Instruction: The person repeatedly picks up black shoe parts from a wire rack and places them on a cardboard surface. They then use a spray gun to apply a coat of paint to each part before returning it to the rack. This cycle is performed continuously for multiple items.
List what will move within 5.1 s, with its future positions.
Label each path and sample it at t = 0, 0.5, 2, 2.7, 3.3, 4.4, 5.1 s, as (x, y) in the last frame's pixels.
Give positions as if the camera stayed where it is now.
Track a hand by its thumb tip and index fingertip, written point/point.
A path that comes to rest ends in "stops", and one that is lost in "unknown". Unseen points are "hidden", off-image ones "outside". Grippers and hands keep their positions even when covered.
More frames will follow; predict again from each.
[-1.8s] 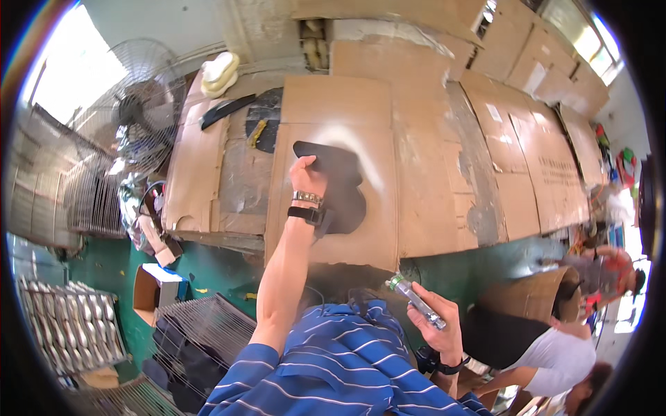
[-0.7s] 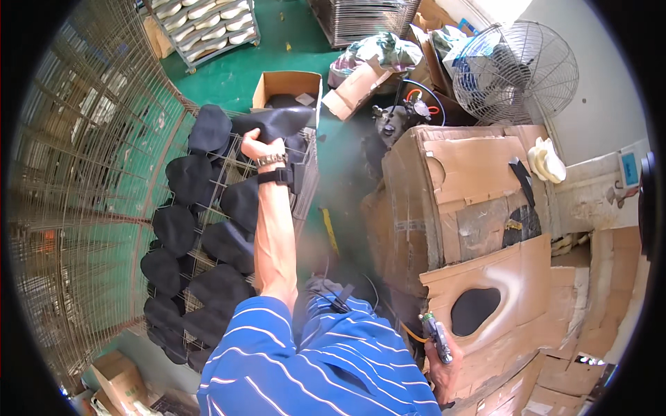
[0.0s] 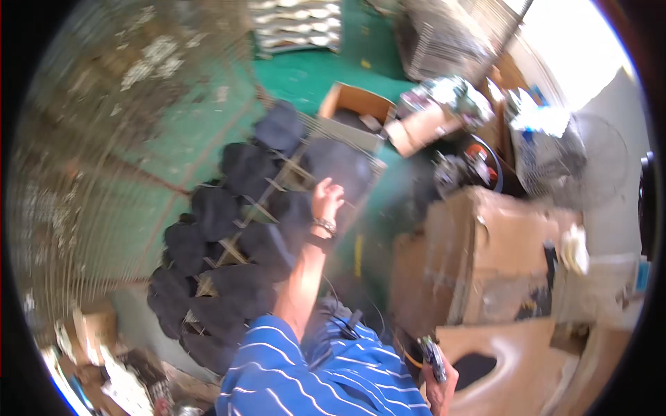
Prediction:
metal spray gun: (433, 359) (425, 346) (435, 413) outside outside outside outside
wire grid tray: hidden hidden (339, 273) (408, 297) stops
left hand: (339, 187)/(329, 179) (96, 140)/(76, 130) (375, 304)/(375, 293) (382, 295)/(382, 293) (368, 291)/(366, 292) (418, 325)/(418, 323) (456, 344)/(461, 342)
right hand: (425, 362)/(434, 348) (420, 351)/(419, 333) outside/(443, 408) outside outside outside outside

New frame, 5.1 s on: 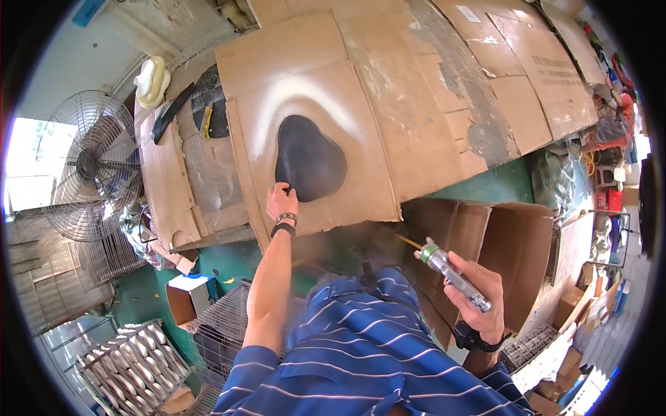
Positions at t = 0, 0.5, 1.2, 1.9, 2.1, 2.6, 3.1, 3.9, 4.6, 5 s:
metal spray gun: (453, 276) (462, 251) (406, 264) (252, 343) (246, 352) (248, 354) (275, 345) (422, 330) (437, 312) (430, 310)
black pear-shaped fabric piece: (309, 160) (310, 158) (219, 156) (208, 390) (200, 396) (217, 381) stops
left hand: (292, 193)/(287, 188) (291, 186)/(286, 182) (221, 189)/(215, 181) (214, 398)/(209, 395) (209, 407)/(206, 405) (225, 380)/(234, 382) (219, 361)/(216, 366) (295, 313)/(294, 309) (300, 307)/(300, 306) (289, 289)/(288, 284)
right hand: (448, 289)/(454, 254) (454, 263)/(462, 228) (401, 274)/(397, 243) (258, 350)/(240, 332) (250, 358)/(237, 343) (254, 362)/(249, 349) (283, 354)/(270, 338) (418, 337)/(420, 314) (434, 320)/(436, 295) (429, 317)/(431, 290)

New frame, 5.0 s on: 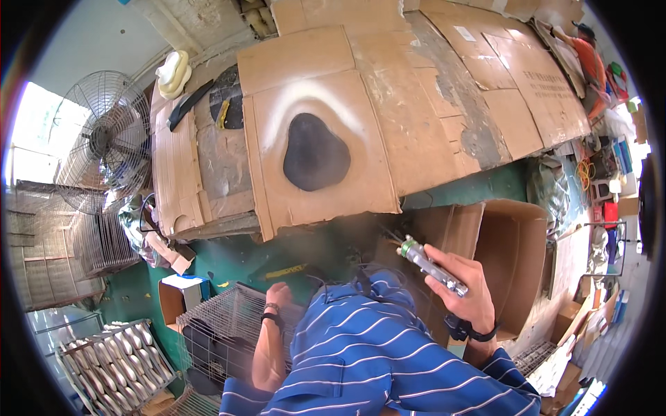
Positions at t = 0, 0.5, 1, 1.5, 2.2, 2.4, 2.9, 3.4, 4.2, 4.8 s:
metal spray gun: (432, 267) (455, 266) (466, 253) (437, 243) (328, 281) (299, 297) (256, 332) (269, 329) (416, 275) (423, 240)
black pear-shaped fabric piece: (315, 154) (315, 154) (318, 152) (300, 123) (185, 359) (193, 392) (225, 415) (227, 408) stops
left hand: (286, 286)/(285, 282) (290, 204)/(287, 201) (296, 179)/(291, 175) (274, 123)/(273, 113) (208, 374)/(199, 363) (209, 400)/(201, 394) outside (229, 354)/(223, 359) (284, 312)/(285, 309) (285, 286)/(285, 283)
right hand: (431, 277)/(431, 243) (453, 277)/(455, 245) (460, 268)/(466, 236) (434, 256)/(436, 224) (334, 290)/(313, 268) (302, 304)/(284, 284) (261, 341)/(250, 324) (272, 337)/(258, 317) (414, 288)/(415, 255) (418, 254)/(423, 220)

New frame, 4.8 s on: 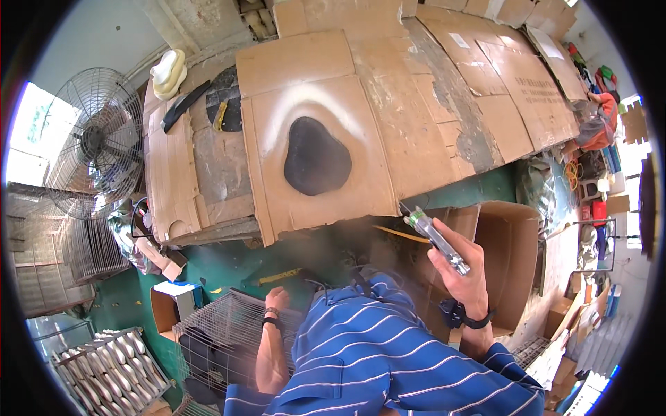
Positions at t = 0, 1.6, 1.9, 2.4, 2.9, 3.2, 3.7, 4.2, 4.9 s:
metal spray gun: (437, 241) (476, 260) (469, 242) (458, 230) (445, 225) (403, 250) (309, 339) (292, 346) (320, 335)
black pear-shaped fabric piece: (316, 158) (316, 158) (319, 157) (321, 151) (273, 142) (220, 259) (232, 413) outside outside
left hand: (284, 292)/(283, 288) (296, 188)/(289, 184) (296, 183)/(291, 177) (300, 151)/(296, 148) (251, 164)/(243, 148) (228, 290)/(216, 271) outside outside (274, 414)/outside
right hand: (432, 254)/(436, 223) (473, 272)/(475, 242) (466, 253)/(467, 227) (456, 243)/(456, 211) (444, 238)/(440, 207) (408, 262)/(396, 236) (310, 341)/(286, 326) (300, 351)/(281, 339) (329, 342)/(307, 328)

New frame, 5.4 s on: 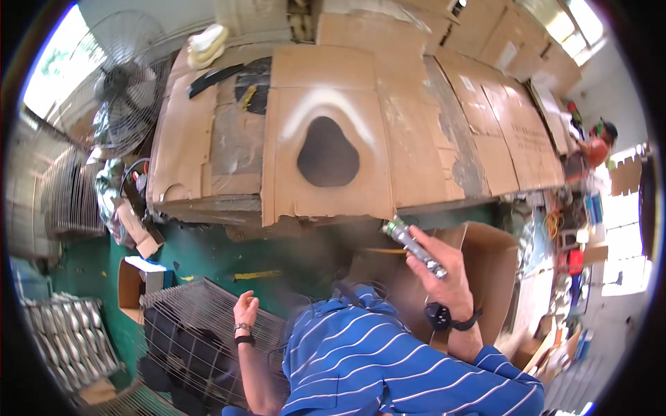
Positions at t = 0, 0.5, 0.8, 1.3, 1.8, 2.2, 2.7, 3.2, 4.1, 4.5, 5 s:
metal spray gun: (414, 248) (430, 248) (441, 215) (444, 236) (456, 229) (472, 221) (479, 227) (474, 227) (429, 223) (349, 212) (328, 196)
black pear-shaped fabric piece: (328, 155) (328, 155) (328, 155) (328, 155) (328, 155) (328, 155) (328, 155) (329, 152) (325, 154) (330, 151) (332, 140)
left hand: (254, 300)/(250, 293) (263, 304)/(260, 300) (268, 310)/(266, 308) (271, 298)/(269, 295) (278, 274)/(275, 270) (292, 195)/(287, 192) (303, 179)/(297, 172) (303, 175)/(298, 168) (306, 166)/(301, 167) (314, 164)/(308, 163) (313, 138)/(315, 136)
right hand: (411, 262)/(414, 229) (429, 261)/(430, 228) (435, 226)/(440, 197) (443, 248)/(444, 217) (455, 240)/(455, 212) (468, 235)/(469, 209) (476, 237)/(477, 212) (470, 241)/(471, 213) (428, 235)/(426, 207) (357, 220)/(348, 192) (337, 206)/(332, 183)

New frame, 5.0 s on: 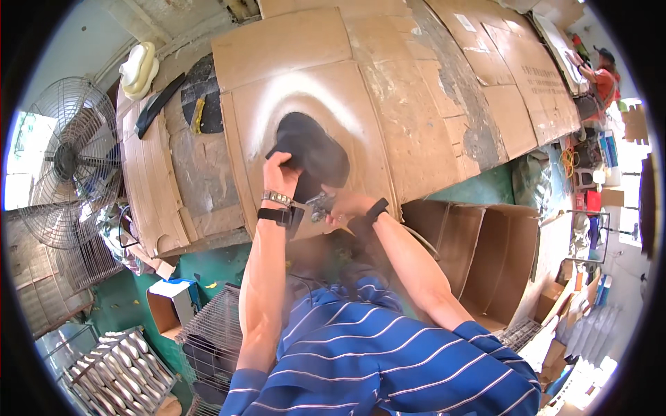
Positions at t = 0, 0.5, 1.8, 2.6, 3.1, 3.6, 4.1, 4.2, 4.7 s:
metal spray gun: (323, 206) (331, 222) (306, 327) (319, 339) (400, 303) (446, 297) (467, 249) (471, 262) (458, 275)
black pear-shaped fabric piece: (309, 153) (219, 230) outside outside hidden hidden hidden hidden hidden
left hand: (285, 153)/(288, 149) (213, 259)/(212, 259) outside outside (264, 329)/(260, 322) (283, 302)/(280, 296) (297, 314)/(295, 311) (295, 312)/(294, 309) (277, 289)/(276, 286)
right hand: (334, 219)/(325, 186) (340, 237)/(322, 201) (319, 330)/(285, 320) (330, 343)/(298, 332) (402, 312)/(395, 287) (445, 308)/(444, 278) (462, 263)/(466, 230) (467, 275)/(469, 242) (452, 291)/(457, 260)

